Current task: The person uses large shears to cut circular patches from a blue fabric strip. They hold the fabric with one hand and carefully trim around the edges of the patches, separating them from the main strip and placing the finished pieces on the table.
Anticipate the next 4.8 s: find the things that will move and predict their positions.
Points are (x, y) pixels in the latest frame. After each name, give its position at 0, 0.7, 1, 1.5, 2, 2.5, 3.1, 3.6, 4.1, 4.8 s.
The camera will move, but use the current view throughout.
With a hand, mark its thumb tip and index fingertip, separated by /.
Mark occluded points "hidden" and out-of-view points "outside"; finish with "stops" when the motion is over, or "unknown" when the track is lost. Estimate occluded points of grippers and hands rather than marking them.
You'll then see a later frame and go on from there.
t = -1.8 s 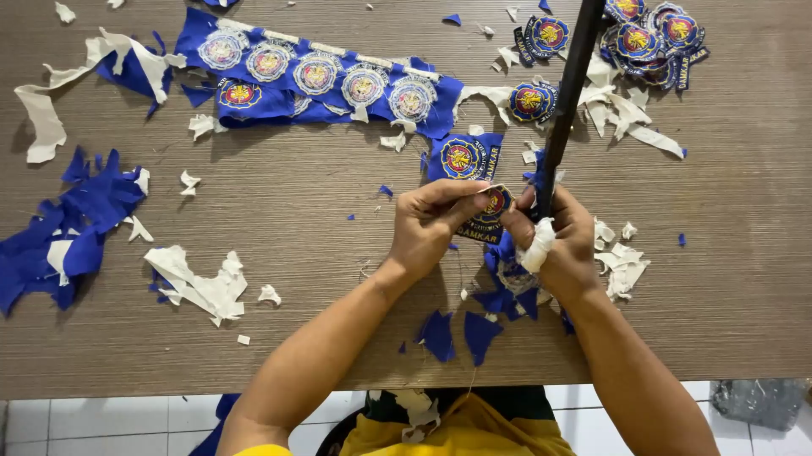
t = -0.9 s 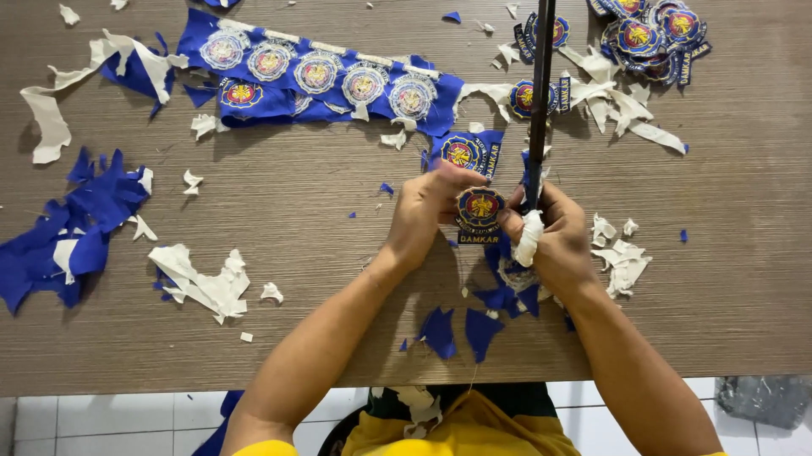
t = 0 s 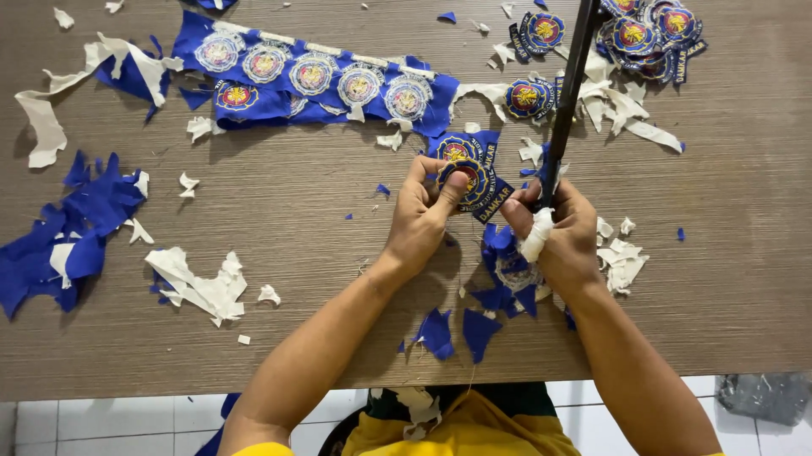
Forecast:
large black shears: (562, 127) (591, 131) (596, 128) (577, 125) (583, 129) (559, 230) (544, 305) (540, 294) stops
round embroidered DAMKAR patch: (475, 189) (490, 195) (496, 194) (487, 186) (471, 189) (452, 178) (454, 189) (457, 198) stops
left hand: (454, 179)/(451, 172) (496, 205)/(501, 183) (489, 208)/(495, 188) (465, 206)/(492, 190) (481, 201)/(458, 169) (468, 193)/(446, 168) (473, 199)/(453, 169) (477, 210)/(454, 175) (476, 213)/(454, 172) (474, 216)/(454, 172)
right hand: (504, 200)/(525, 197) (526, 182)/(540, 185) (563, 173)/(546, 191) (516, 192)/(533, 195) (513, 191)/(528, 194) (569, 271)/(547, 313) (557, 378)/(558, 389) (547, 367)/(549, 378) (544, 367)/(553, 389) (543, 366)/(559, 391)

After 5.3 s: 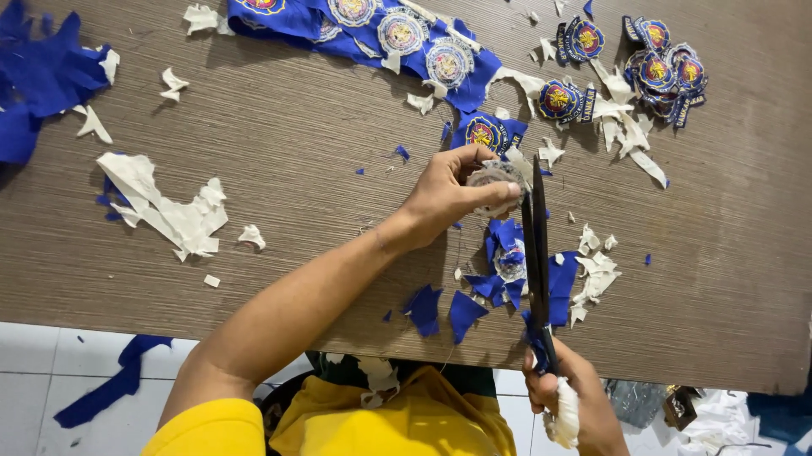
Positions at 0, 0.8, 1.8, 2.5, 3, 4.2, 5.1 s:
large black shears: (539, 294) (535, 284) (536, 285) (533, 287) (534, 284) (531, 287) (568, 270)
round embroidered DAMKAR patch: (500, 181) (502, 189) (503, 190) (504, 194) (504, 196) (507, 201) (518, 206)
left hand: (516, 192)/(504, 179) (520, 197)/(508, 181) (521, 202)/(511, 182) (521, 205)/(516, 186) (522, 207)/(520, 197) (525, 212)/(525, 202) (525, 219)/(534, 189)
right hand: (536, 366)/(524, 366) (534, 360)/(517, 359) (526, 350)/(521, 365) (522, 348)/(515, 367) (523, 345)/(516, 357) (534, 363)/(514, 360) (544, 333)/(535, 335)

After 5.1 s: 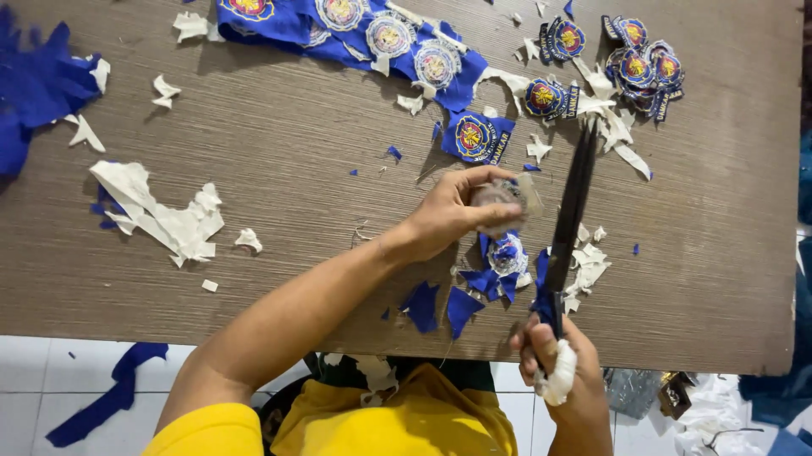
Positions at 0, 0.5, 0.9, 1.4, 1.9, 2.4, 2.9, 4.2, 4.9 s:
large black shears: (558, 263) (544, 294) (529, 318) (522, 304) (530, 299) (525, 288) (528, 291) (528, 287) (529, 298)
round embroidered DAMKAR patch: (507, 203) (509, 179) (518, 161) (528, 153) (533, 174) (520, 184) (529, 191) (532, 193) (534, 185)
left hand: (515, 215)/(522, 186) (485, 164)/(491, 152) (488, 164)/(489, 141) (503, 181)/(505, 169) (510, 197)/(512, 162) (514, 203)/(507, 163) (519, 215)/(517, 198) (519, 220)/(520, 203) (511, 193)/(505, 171)
right hand: (537, 325)/(529, 329) (547, 366)/(518, 360) (540, 390)/(512, 386) (518, 367)/(508, 376) (526, 365)/(517, 366) (524, 360)/(509, 360) (543, 370)/(508, 362) (524, 359)/(508, 364) (547, 379)/(517, 371)

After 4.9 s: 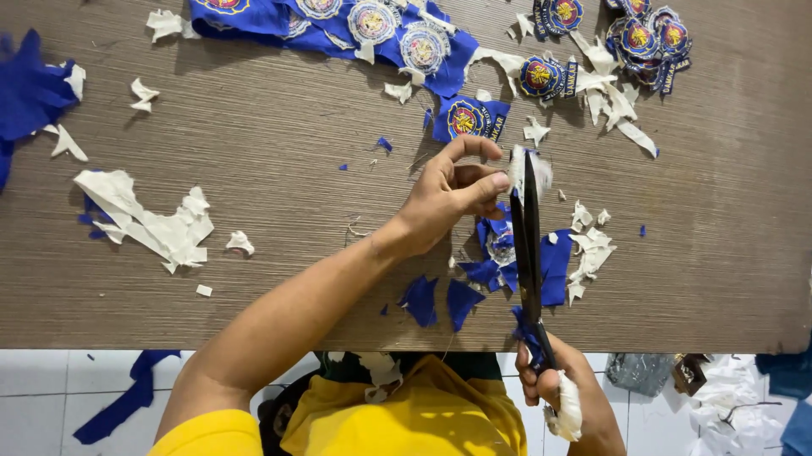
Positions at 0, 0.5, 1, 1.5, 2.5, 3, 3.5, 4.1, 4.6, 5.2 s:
round embroidered DAMKAR patch: (529, 172) (527, 182) (538, 187) (550, 205) (557, 216) (532, 197) (536, 200) (534, 200) (533, 192) (527, 186)
left hand: (505, 182)/(499, 159) (508, 192)/(500, 166) (503, 194)/(482, 160) (509, 212)/(517, 197) (518, 220)/(521, 202) (519, 223)/(521, 205) (517, 224)/(523, 206) (515, 208)/(518, 210) (513, 203)/(516, 205) (512, 199)/(512, 208)
right hand: (550, 371)/(521, 362) (516, 352)/(529, 361) (513, 362)/(526, 358) (524, 358)/(510, 357) (540, 372)/(513, 356) (545, 375)/(512, 359) (549, 377)/(517, 363) (531, 365)/(514, 362) (537, 368)/(513, 363) (525, 367)/(517, 365)

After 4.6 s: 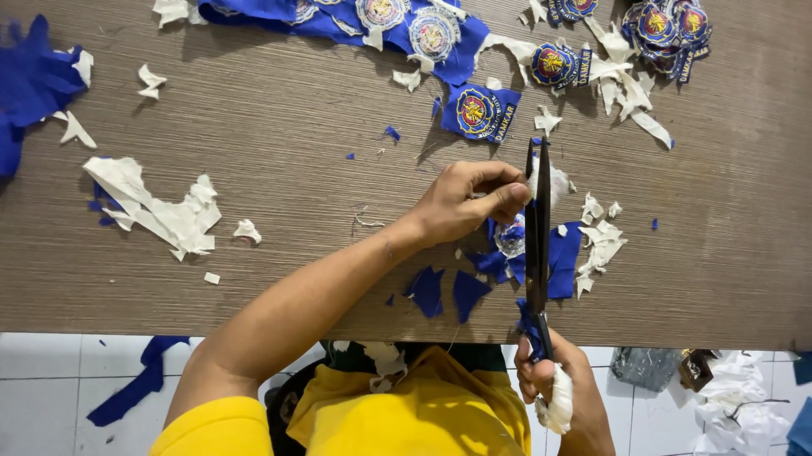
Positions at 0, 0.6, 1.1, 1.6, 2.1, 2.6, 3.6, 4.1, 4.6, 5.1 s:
large black shears: (537, 281) (539, 281) (534, 284) (529, 269) (534, 268) (535, 272) (613, 242) (662, 73) (689, 91) (651, 89)
round embroidered DAMKAR patch: (546, 182) (539, 175) (531, 161) (521, 158) (530, 167) (528, 177) (540, 179) (533, 124) (555, 119) (523, 129)
left hand: (525, 193)/(527, 195) (524, 189)/(524, 198) (519, 181)/(527, 164) (514, 173)/(517, 163) (518, 185)/(519, 175) (519, 199)/(523, 185) (512, 190)/(497, 182) (520, 143)/(494, 97) (503, 131)/(517, 101) (451, 80)/(483, 90)
right hand: (545, 360)/(520, 355) (533, 359)/(525, 357) (528, 361)/(514, 356) (530, 350)/(510, 341) (539, 353)/(515, 341) (539, 359)/(517, 352) (585, 305)/(562, 305) (535, 137)/(557, 140) (560, 142)/(579, 143) (538, 164)/(547, 145)

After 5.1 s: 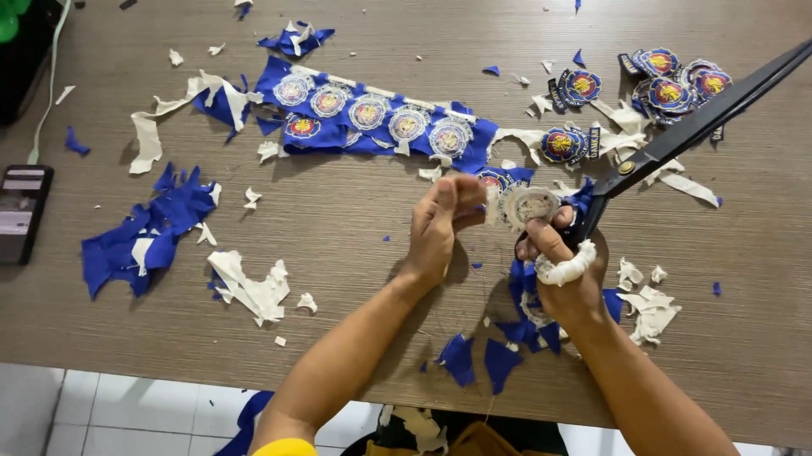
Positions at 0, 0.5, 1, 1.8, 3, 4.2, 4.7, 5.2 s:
large black shears: (638, 162) (654, 161) (648, 160) (623, 159) (611, 154) (593, 156) (580, 156) (561, 161)
round embroidered DAMKAR patch: (525, 206) (534, 205) (527, 205) (519, 195) (523, 218) (506, 217) (504, 219) (493, 221)
left hand: (443, 179)/(477, 182) (523, 248)/(518, 238) (503, 217)/(499, 203) (510, 223)/(515, 205) (510, 223)/(508, 211) (519, 232)/(503, 177) (506, 214)/(503, 196) (466, 186)/(498, 191)
right hand: (544, 236)/(551, 218) (551, 215)/(569, 212) (543, 213)/(562, 213) (523, 224)/(550, 228) (531, 216)/(551, 218) (521, 220)/(536, 219) (513, 224)/(530, 216) (505, 229)/(521, 224)

